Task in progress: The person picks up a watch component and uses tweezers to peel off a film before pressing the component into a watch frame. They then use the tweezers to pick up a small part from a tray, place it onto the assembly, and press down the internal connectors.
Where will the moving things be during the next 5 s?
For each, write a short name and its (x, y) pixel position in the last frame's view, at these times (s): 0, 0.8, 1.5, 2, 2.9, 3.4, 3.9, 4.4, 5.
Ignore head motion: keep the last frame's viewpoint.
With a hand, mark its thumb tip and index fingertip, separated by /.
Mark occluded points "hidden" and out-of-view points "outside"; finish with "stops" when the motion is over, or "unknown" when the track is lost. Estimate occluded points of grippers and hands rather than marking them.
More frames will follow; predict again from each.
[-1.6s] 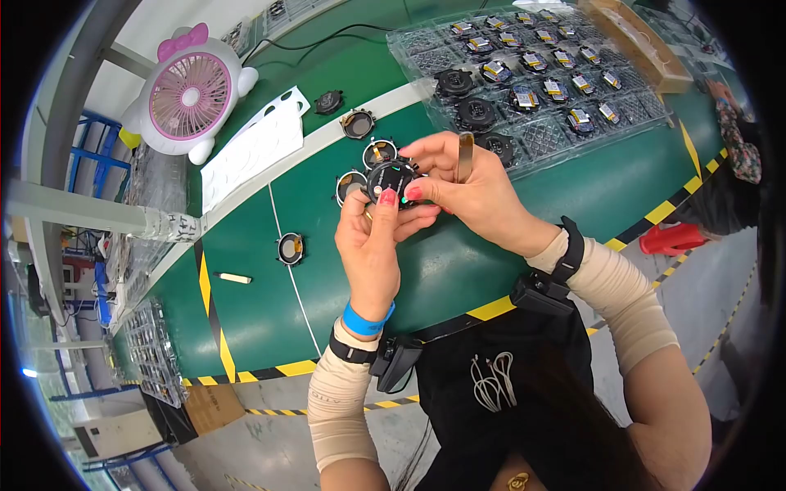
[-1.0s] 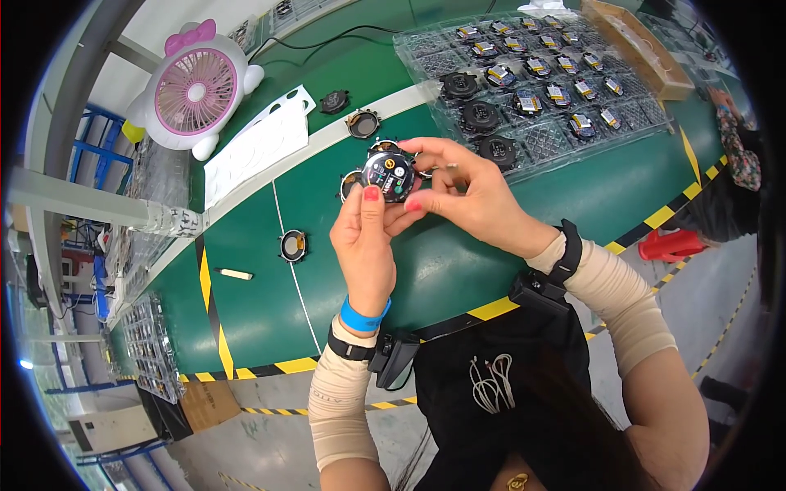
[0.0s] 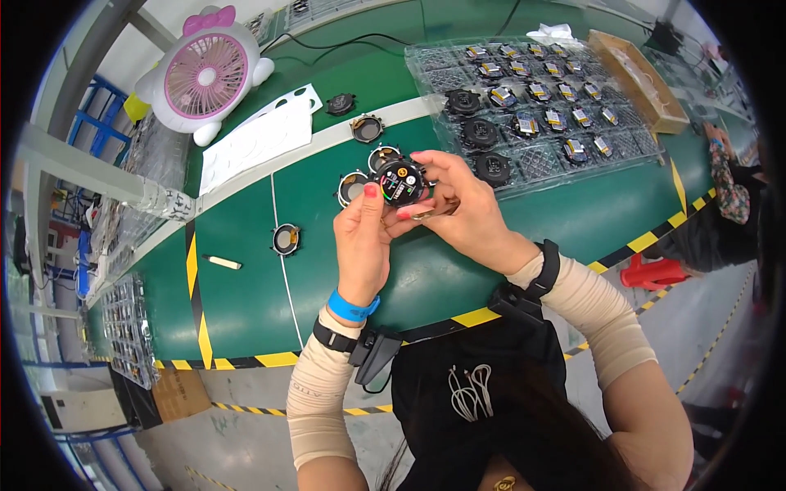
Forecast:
assembled black smartwatch: (400, 183) (406, 189) (391, 180) (454, 68) (449, 73) stops
metal tweezers with yellow end: (425, 214) (427, 207) (445, 193) (460, 59) (434, 228) (451, 226) (503, 187) (652, 148) (679, 78)
round watch frame with flex cable: hidden hidden (436, 175) (436, 175) (418, 225) (433, 234) (476, 207) (531, 216) (488, 169)
left hand: (367, 185)/(403, 181) (373, 192)/(399, 187) (382, 183)/(409, 175) (427, 210)/(438, 190) (424, 279)/(420, 241) (446, 266)/(440, 194) (491, 228)/(480, 170) (549, 220)/(532, 173) (502, 186)/(495, 149)
right hand: (411, 213)/(414, 153) (409, 224)/(403, 158) (425, 201)/(424, 146) (466, 71)/(468, 53) (432, 240)/(441, 232) (440, 248)/(442, 246) (513, 209)/(507, 200) (646, 169)/(643, 163) (676, 75)/(678, 84)

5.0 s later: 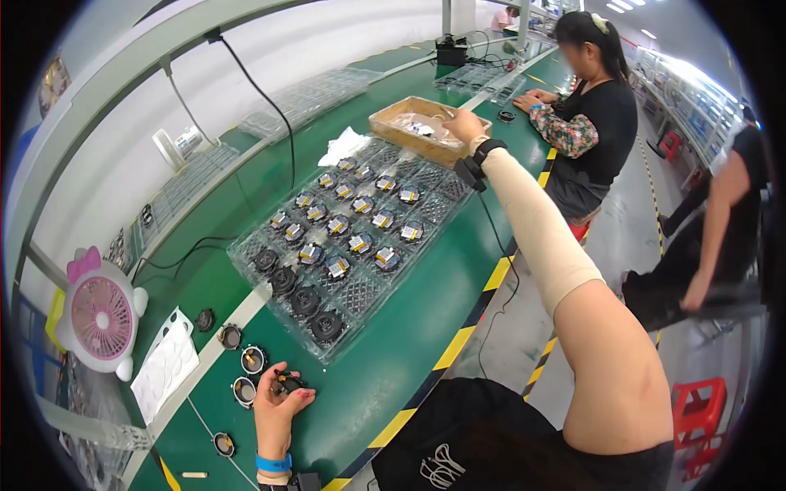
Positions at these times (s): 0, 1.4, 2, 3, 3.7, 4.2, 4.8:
metal tweezers with yellow end: (447, 117) (335, 422) (382, 178) (404, 191) (476, 164) (451, 184) (301, 359)
round watch frame with flex cable: (286, 384) (259, 420) (273, 417) (389, 204) (472, 181) (452, 210) (300, 381)
watch module with battery and circuit board: (336, 268) (336, 268) (336, 268) (336, 268) (327, 260) (272, 291) (277, 363)
left hand: (300, 392)/(285, 365) (261, 422)/(251, 400) (280, 427)/(260, 393) (344, 271)/(342, 263) (415, 250)/(405, 234) (393, 274)/(380, 258) (267, 394)/(261, 374)
right hand: (441, 118)/(450, 123) (331, 423)/(314, 410) (380, 176)/(391, 168) (380, 217)/(371, 207) (467, 169)/(453, 164) (438, 200)/(435, 194) (283, 364)/(277, 360)

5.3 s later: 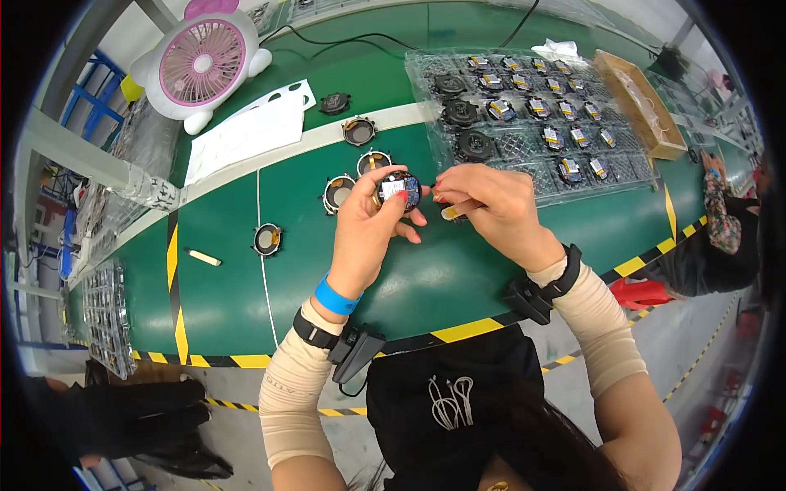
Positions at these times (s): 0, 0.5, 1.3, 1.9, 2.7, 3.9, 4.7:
metal tweezers with yellow end: (468, 206) (459, 218) (453, 230) (449, 235) (452, 222) (449, 227) (447, 235)
watch module with battery and circuit board: (398, 190) (396, 194) (399, 197) (393, 202) (398, 200) (399, 206) (394, 209)
left hand: (402, 194)/(406, 170) (403, 189)/(405, 174) (410, 192)/(415, 169) (417, 190)/(417, 176) (414, 186)/(416, 170) (413, 182)/(416, 175) (420, 188)/(416, 180)
right hand: (451, 191)/(450, 185) (450, 202)/(444, 193) (449, 213)/(435, 201) (447, 214)/(437, 206) (456, 202)/(442, 190) (452, 205)/(445, 193) (451, 213)/(440, 200)

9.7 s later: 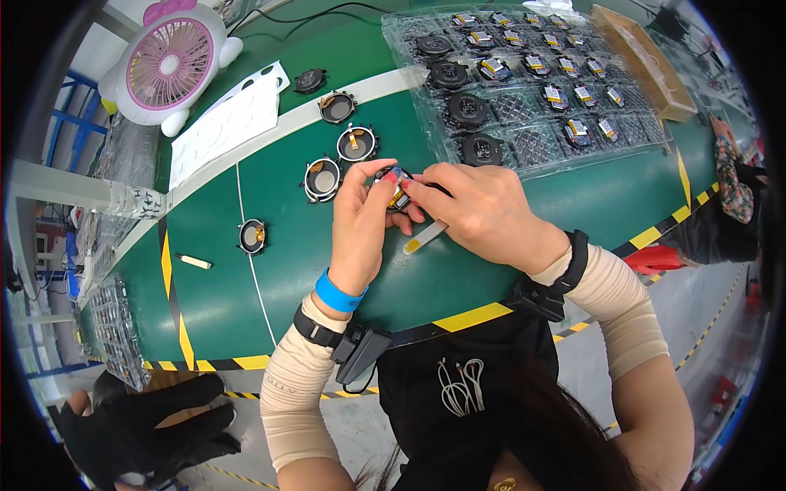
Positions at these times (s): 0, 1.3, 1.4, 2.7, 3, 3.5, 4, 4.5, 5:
metal tweezers with yellow end: (434, 231) (434, 222) (433, 223) (430, 236) (436, 225) (431, 227) (651, 91) (624, 164) (622, 113)
round watch frame with flex cable: (435, 191) (437, 186) (436, 186) (433, 197) (428, 198) (381, 213) (470, 224) (501, 179) (501, 118)
watch module with battery and circuit board: (393, 188) (389, 185) (388, 185) (386, 188) (383, 185) (338, 199) (436, 180) (471, 137) (474, 94)
left hand: (391, 176)/(394, 164) (387, 175)/(390, 162) (386, 175)/(390, 162) (397, 178)/(385, 166) (389, 172)/(381, 162) (336, 178)/(329, 170) (447, 166)/(444, 150) (477, 128)/(472, 115) (480, 93)/(468, 83)
right hand: (435, 202)/(420, 190) (446, 204)/(417, 182) (447, 204)/(417, 181) (439, 206)/(417, 189) (427, 204)/(418, 181) (397, 240)/(387, 173) (637, 87)/(629, 75) (615, 145)/(621, 128) (606, 98)/(609, 81)

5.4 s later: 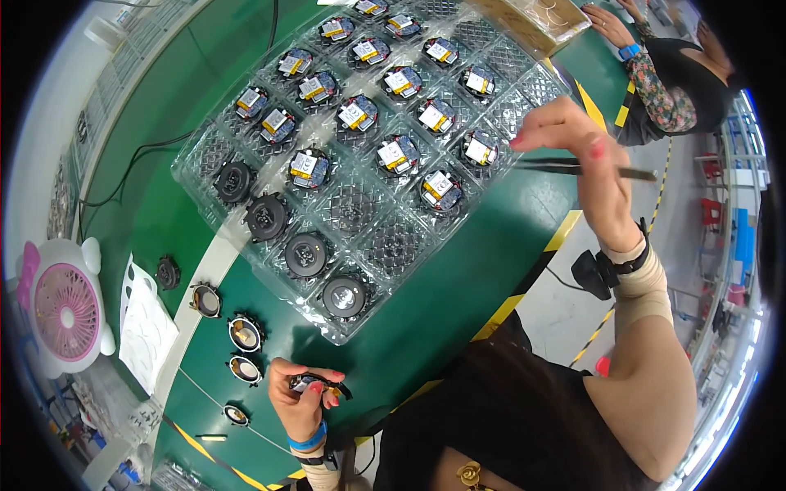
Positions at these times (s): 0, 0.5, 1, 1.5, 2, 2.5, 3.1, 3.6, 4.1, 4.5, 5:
metal tweezers with yellow end: (583, 168) (603, 163) (673, 178) (705, 190) (659, 144) (495, 41) (507, 91) (503, 68) (430, 37) (444, 23) (447, 16)
round watch frame with flex cable: (341, 390) (358, 381) (431, 419) (404, 414) (379, 408) (340, 391) (337, 385) (337, 381) (334, 366) (332, 354) (345, 356)
watch module with battery and circuit board: (308, 385) (324, 375) (393, 417) (364, 409) (340, 401) (307, 384) (303, 376) (304, 374) (302, 360) (300, 347) (312, 351)
left hand: (314, 381)/(297, 367) (329, 373)/(313, 357) (403, 407)/(387, 393) (439, 443)/(419, 427) (344, 393)/(325, 378) (313, 376)/(296, 363) (313, 373)/(297, 358) (309, 367)/(294, 352) unknown
right hand: (560, 140)/(530, 132) (593, 158)/(585, 148) (669, 172)/(661, 167) (703, 185)/(695, 183) (640, 142)/(637, 124) (464, 56)/(448, 44) (489, 100)/(477, 86) (488, 80)/(473, 63) (411, 51)/(398, 42) (424, 36)/(413, 34) (426, 25)/(415, 25)

